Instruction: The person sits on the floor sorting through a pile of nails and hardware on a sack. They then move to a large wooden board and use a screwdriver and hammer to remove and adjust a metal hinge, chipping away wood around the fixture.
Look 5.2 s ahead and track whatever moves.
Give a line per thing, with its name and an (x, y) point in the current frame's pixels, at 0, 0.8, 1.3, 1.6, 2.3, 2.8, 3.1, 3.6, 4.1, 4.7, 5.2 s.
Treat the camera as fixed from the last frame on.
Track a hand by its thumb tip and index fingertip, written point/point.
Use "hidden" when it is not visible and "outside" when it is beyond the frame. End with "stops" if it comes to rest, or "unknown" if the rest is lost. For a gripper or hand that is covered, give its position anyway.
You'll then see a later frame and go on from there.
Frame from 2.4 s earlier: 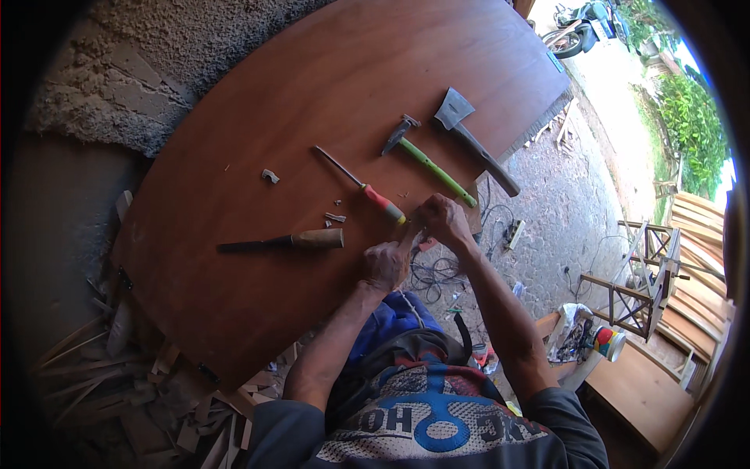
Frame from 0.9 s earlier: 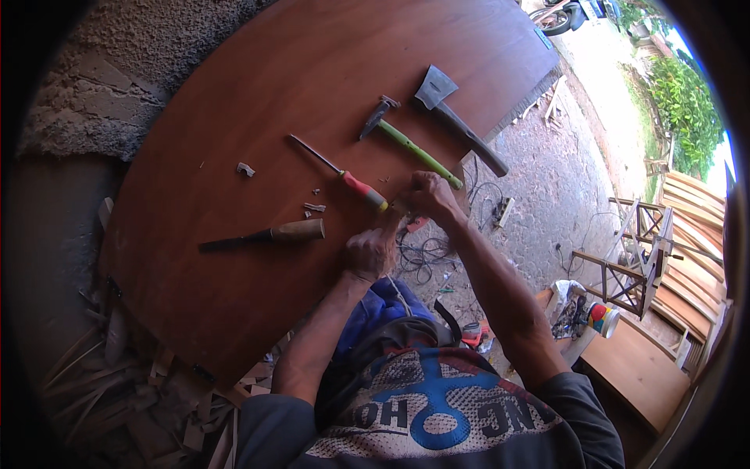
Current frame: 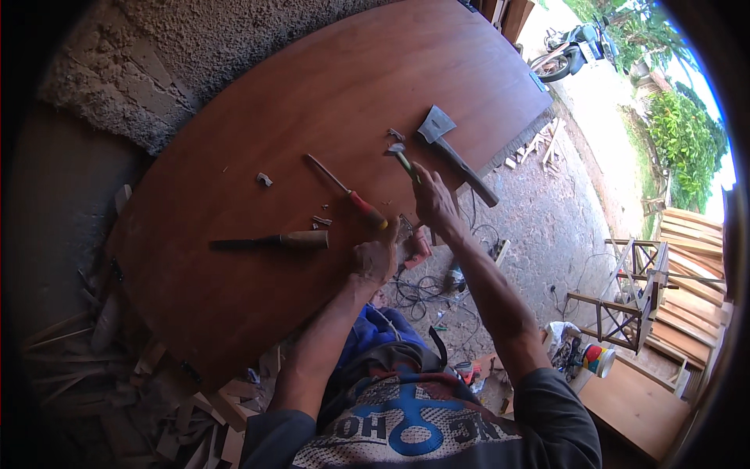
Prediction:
green-handled hammer: (410, 171) (434, 232) (424, 234) (418, 225) (430, 220) (411, 164) stops
red and yellow screwdriver: (350, 195) (350, 195) (350, 195) (350, 195) (350, 195) (350, 195) (388, 196) (441, 236) (436, 231) (431, 231) (429, 222)
small metal hinge: (402, 225) (403, 225) (402, 225) (404, 225) (404, 224) (406, 225) (406, 226) (408, 227) (408, 227) (408, 226) (418, 225)
left hand: (394, 250)/(395, 218) (397, 251)/(400, 220) (404, 255)/(398, 217) (406, 254)/(400, 217) (397, 247)/(399, 225) (396, 258)/(397, 251) (393, 239)/(405, 246) (422, 226)/(434, 234) (420, 224)/(429, 231) (417, 223)/(426, 230) (422, 217)/(428, 223)
right hand: (422, 190)/(418, 167) (436, 255)/(436, 226) (430, 259)/(428, 228) (428, 254)/(423, 221) (432, 247)/(432, 213) (382, 192)/(371, 167) (401, 221)/(396, 195) (472, 260)/(451, 235) (466, 256)/(444, 232) (457, 249)/(439, 233) (454, 243)/(437, 219)

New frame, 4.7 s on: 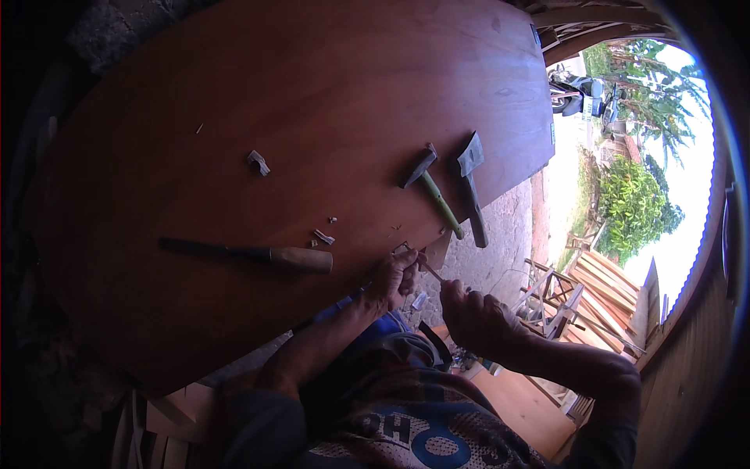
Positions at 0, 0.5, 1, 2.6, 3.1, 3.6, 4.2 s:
right hand: (464, 306)/(453, 287) (466, 303)/(460, 278) (457, 299)/(457, 273) (457, 296)/(454, 275) (456, 298)/(456, 278) (453, 306)/(452, 285) (443, 302)/(441, 281)

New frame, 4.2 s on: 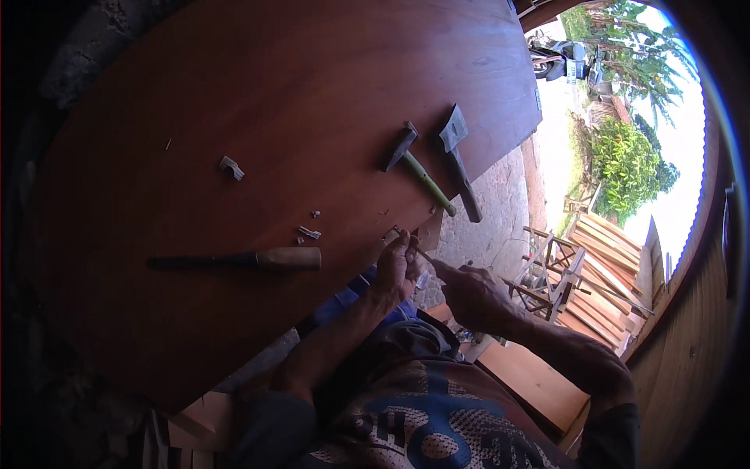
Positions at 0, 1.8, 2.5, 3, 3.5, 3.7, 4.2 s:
green-handled hammer: (420, 171) (399, 253) (409, 293) (435, 332) (445, 361) (447, 365) (467, 350)
red and yellow screwdriver: (438, 266) (414, 218) (421, 287) (455, 330) (463, 358) (462, 365) (481, 361)
left hand: (403, 229)/(413, 241) (341, 222)/(375, 228) (430, 268)/(433, 289) (468, 308)/(460, 319) (470, 343)/(462, 351) (461, 340)/(449, 343) (452, 302)/(440, 305)
right hand: (438, 284)/(434, 263) (403, 235)/(406, 219) (420, 301)/(420, 294) (453, 333)/(450, 328) (461, 361)/(460, 357) (462, 362)/(458, 362) (481, 352)/(480, 353)

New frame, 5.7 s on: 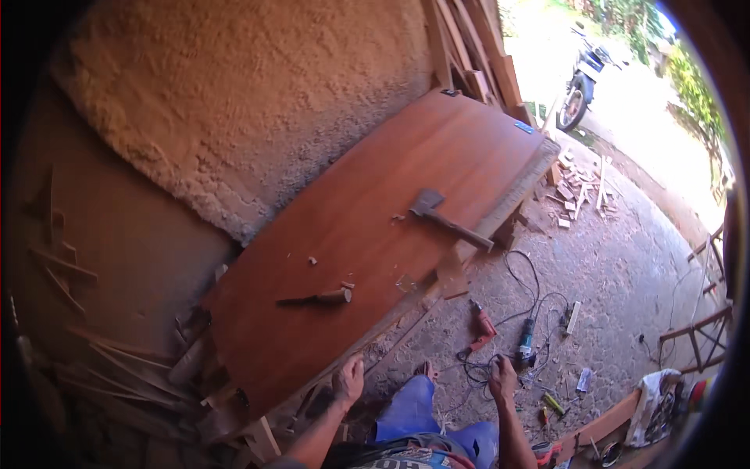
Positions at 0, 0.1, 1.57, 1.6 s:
hatchet with dark handle: (444, 220) (444, 220) (488, 297) (502, 310)
wooden-handled chisel: (316, 299) (316, 299) (477, 291) (489, 305)
left hand: (362, 368)/(362, 363) (334, 340)/(334, 334) (310, 327)/(292, 316) (309, 327)/(290, 317)
right hand: (496, 364)/(499, 355) (456, 333)/(456, 323) (474, 329)/(482, 314) (481, 348)/(489, 331)

